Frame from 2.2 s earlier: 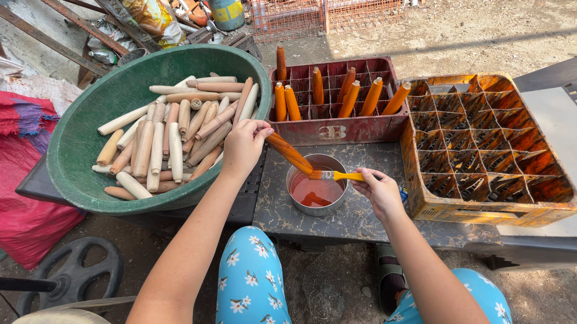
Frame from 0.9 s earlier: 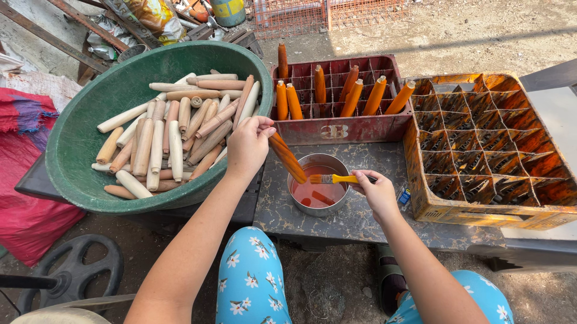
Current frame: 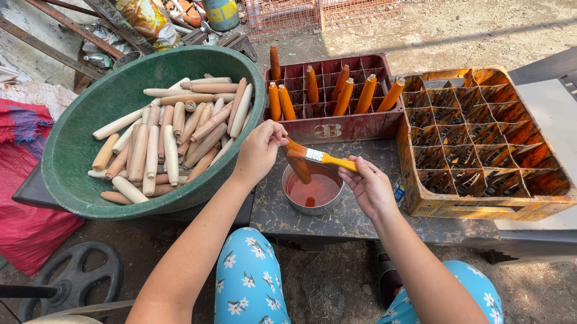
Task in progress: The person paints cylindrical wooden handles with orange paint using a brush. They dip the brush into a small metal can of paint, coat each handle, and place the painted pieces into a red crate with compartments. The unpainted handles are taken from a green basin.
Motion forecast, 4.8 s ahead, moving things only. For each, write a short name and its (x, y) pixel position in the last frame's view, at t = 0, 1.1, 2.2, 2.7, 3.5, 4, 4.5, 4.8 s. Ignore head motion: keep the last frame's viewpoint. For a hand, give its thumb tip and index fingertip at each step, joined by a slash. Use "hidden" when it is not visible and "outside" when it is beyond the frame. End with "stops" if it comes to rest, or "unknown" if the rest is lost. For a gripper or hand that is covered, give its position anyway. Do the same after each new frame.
yellow-handled paintbrush: (330, 159) (337, 173) (335, 162) (332, 161) (328, 163) stops
orange-painted wooden handle: (297, 160) (293, 150) (295, 82) (278, 32) (276, 67) (272, 70) stops
left hand: (279, 137)/(275, 140) (272, 127)/(265, 129) (278, 62)/(270, 56) (266, 15)/(259, 12) (269, 61)/(276, 57) (200, 100)/(200, 95) (199, 144)/(198, 144) (195, 120)/(193, 117)
right hand: (362, 159)/(350, 160) (350, 166)/(344, 167) (346, 159)/(345, 158) (342, 157)/(341, 157) (338, 159)/(337, 159) stops

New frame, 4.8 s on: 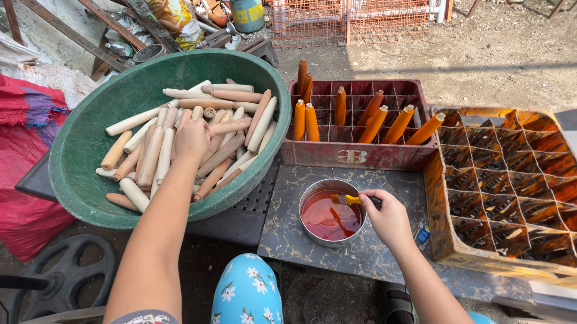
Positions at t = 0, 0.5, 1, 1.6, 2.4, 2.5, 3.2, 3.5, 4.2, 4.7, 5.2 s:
yellow-handled paintbrush: (352, 200) (344, 216) (360, 205) (349, 203) (354, 206) (352, 203) (351, 201) (360, 208) (354, 207) (350, 213) (354, 204)
cylindrical wooden handle: (227, 127) (235, 169) (287, 205) (308, 200) (301, 201) (306, 200) (317, 200) (317, 201) (314, 199) (311, 198) (306, 198)
left hand: (211, 129)/(208, 127) (219, 176)/(216, 170) (255, 203)/(254, 198) (278, 196)/(279, 192) (277, 194)/(275, 191) (283, 192)/(280, 190) (293, 191)/(287, 190) (292, 191)/(287, 192) (290, 191)/(285, 195) (287, 190)/(280, 195) (286, 191)/(277, 199)
right hand: (362, 197)/(362, 193) (345, 225)/(344, 218) (388, 200)/(382, 199) (385, 200)/(373, 199) (365, 209)/(366, 205) (372, 203)/(368, 200) (381, 202)/(373, 200) (374, 205)/(373, 204) (366, 205)/(367, 205) (356, 212)/(360, 210) (362, 203)/(364, 202)

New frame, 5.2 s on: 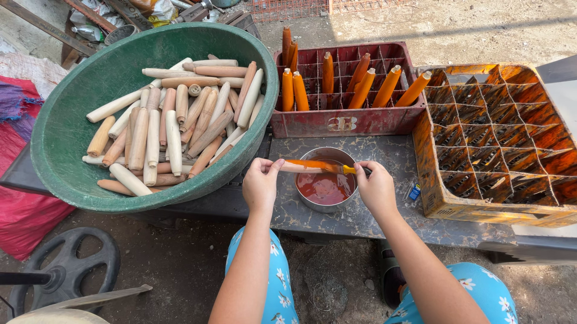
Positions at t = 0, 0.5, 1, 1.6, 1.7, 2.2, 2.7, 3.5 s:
yellow-handled paintbrush: (348, 169) (348, 165) (342, 163) (344, 165) (350, 167) (348, 173) (345, 157) (351, 167)
cylindrical wooden handle: (302, 167) (308, 165) (316, 165) (317, 164) (316, 164) stops
left hand: (282, 160)/(274, 169) (293, 161)/(284, 165) (294, 149)/(286, 157) (296, 149)/(287, 158) (294, 149)/(285, 157) (285, 150)/(280, 150) (295, 151)/(291, 150) (294, 150)/(288, 147)
right hand: (356, 167)/(358, 166) (365, 163)/(364, 163) (370, 159)/(362, 159) (364, 163)/(363, 163) (364, 162)/(365, 164) (352, 174)/(355, 172) (378, 153)/(368, 155) (367, 162)/(366, 164)

